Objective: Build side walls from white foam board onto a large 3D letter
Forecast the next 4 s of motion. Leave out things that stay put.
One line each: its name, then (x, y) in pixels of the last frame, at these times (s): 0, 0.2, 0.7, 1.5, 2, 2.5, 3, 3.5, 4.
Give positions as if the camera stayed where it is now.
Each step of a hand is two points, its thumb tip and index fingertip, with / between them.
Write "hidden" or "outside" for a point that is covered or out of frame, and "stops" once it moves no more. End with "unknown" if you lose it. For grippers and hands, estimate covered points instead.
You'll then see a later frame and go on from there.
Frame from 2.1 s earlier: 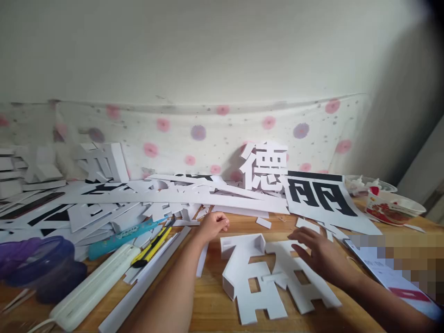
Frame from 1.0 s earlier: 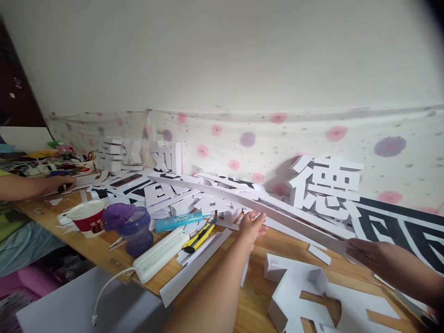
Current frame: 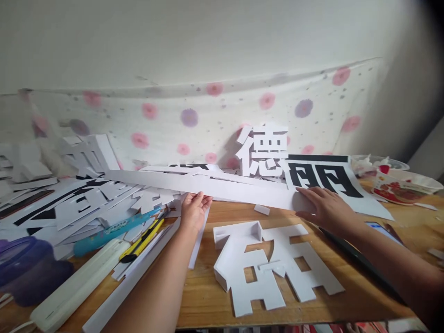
long white foam board strip: (201, 186) (204, 185) (192, 189) (184, 191) (179, 191) (176, 191) (178, 191) (174, 193) (175, 194)
partly walled white foam letter: (271, 264) (271, 264) (271, 264) (265, 262) (266, 263) (271, 256) (277, 244) stops
black utility knife: (357, 261) (357, 261) (357, 261) (357, 261) (357, 261) (357, 261) (359, 257) (368, 257) (292, 260)
left hand: (205, 190)/(199, 195) (207, 190)/(205, 196) (227, 208)/(228, 190) (215, 198)/(222, 188) (212, 199)/(221, 188) (212, 201)/(221, 190) (213, 199)/(222, 189) (214, 203)/(224, 192) (216, 201)/(224, 190)
right hand: (297, 209)/(297, 189) (300, 208)/(301, 188) (287, 214)/(286, 192) (296, 294)/(284, 267) (292, 281)/(291, 268) (289, 266)/(290, 264) (339, 243)/(345, 240) (348, 243)/(355, 243) (282, 248)/(285, 242)

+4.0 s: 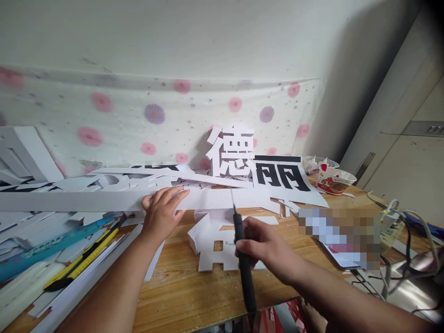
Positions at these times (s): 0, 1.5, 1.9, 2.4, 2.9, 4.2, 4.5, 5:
long white foam board strip: (132, 200) (121, 201) (121, 201) (124, 201) (128, 203) (122, 203) (115, 204) (119, 201)
black utility knife: (243, 254) (190, 275) (191, 286) (193, 293) (192, 332) (304, 260) stops
left hand: (180, 204)/(189, 192) (178, 207)/(186, 190) (179, 206)/(185, 190) (181, 206)/(186, 190) (183, 208)/(189, 191) (181, 209)/(189, 193) (186, 213)/(192, 194) (189, 215)/(192, 193)
right hand: (235, 245)/(240, 239) (187, 254)/(198, 253) (189, 263)/(199, 261) (189, 269)/(200, 266) outside (270, 214)/(272, 193) (251, 218)/(247, 194) (251, 219)/(248, 196)

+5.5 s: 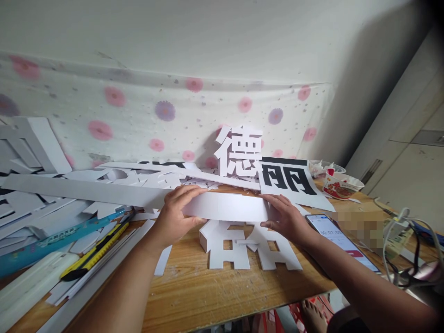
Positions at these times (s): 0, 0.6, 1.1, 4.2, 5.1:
long white foam board strip: (135, 196) (138, 196) (127, 192) (145, 178) (145, 178)
short white foam board piece: hidden hidden (261, 192) (278, 258) (255, 238)
left hand: (203, 214)/(206, 191) (207, 219)/(206, 191) (206, 217)/(216, 197) outside (211, 236)/(209, 242)
right hand: (260, 222)/(259, 197) (258, 223)/(257, 196) (270, 210)/(273, 190) (320, 252)/(313, 256) (285, 238)/(278, 235)

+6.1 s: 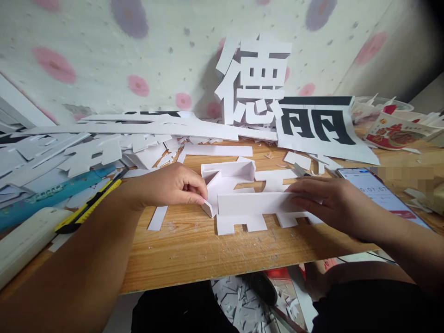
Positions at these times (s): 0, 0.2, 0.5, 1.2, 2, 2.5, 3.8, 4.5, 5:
short white foam board piece: (260, 203) (261, 205) (269, 202) (272, 202) (277, 199) (284, 208) outside outside outside
black utility knife: (304, 173) (304, 173) (304, 173) (304, 173) (304, 173) (304, 173) (329, 180) (313, 298) (313, 298)
left hand: (204, 202)/(205, 204) (205, 200)/(206, 206) (205, 200)/(204, 205) (198, 197)/(197, 199) (183, 170)/(180, 179) outside outside/(274, 282) outside/(306, 291) outside/(300, 295)
right hand: (295, 198)/(285, 196) (296, 201)/(287, 198) (299, 201)/(293, 197) (303, 202)/(296, 197) (314, 200)/(305, 196) (324, 213)/(314, 208) (345, 195)/(328, 180) (354, 322)/(365, 328) (363, 324)/(363, 327)

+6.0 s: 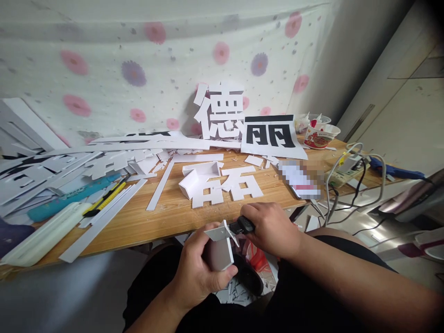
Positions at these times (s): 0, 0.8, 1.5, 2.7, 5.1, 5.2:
short white foam board piece: (219, 252) (209, 292) (214, 306) (210, 293) (195, 192) (213, 182)
black utility knife: (241, 226) (242, 287) (239, 256) (239, 263) (249, 164) (249, 164)
left hand: (234, 267)/(228, 232) (223, 319)/(217, 274) outside/(227, 279) (225, 320)/(222, 272) unknown
right hand: (243, 225)/(246, 223) (238, 276)/(245, 280) (242, 260)/(242, 257) (238, 262)/(239, 260) (221, 208)/(208, 185) (234, 192)/(218, 175)

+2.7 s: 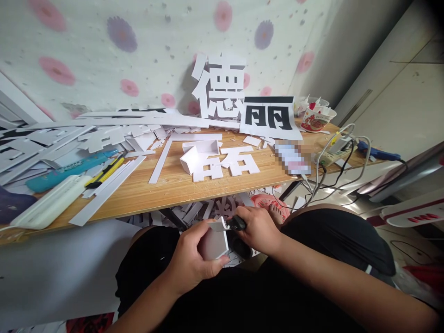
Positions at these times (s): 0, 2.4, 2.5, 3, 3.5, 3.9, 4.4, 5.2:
short white foam board piece: (214, 242) (198, 161) (214, 155) (213, 163) (211, 159) (212, 161) stops
black utility knife: (237, 223) (249, 141) stops
right hand: (235, 223)/(236, 222) (223, 176)/(210, 156) (234, 164)/(219, 148) (235, 163)/(217, 155) (225, 150)/(219, 153) (226, 152)/(220, 155) stops

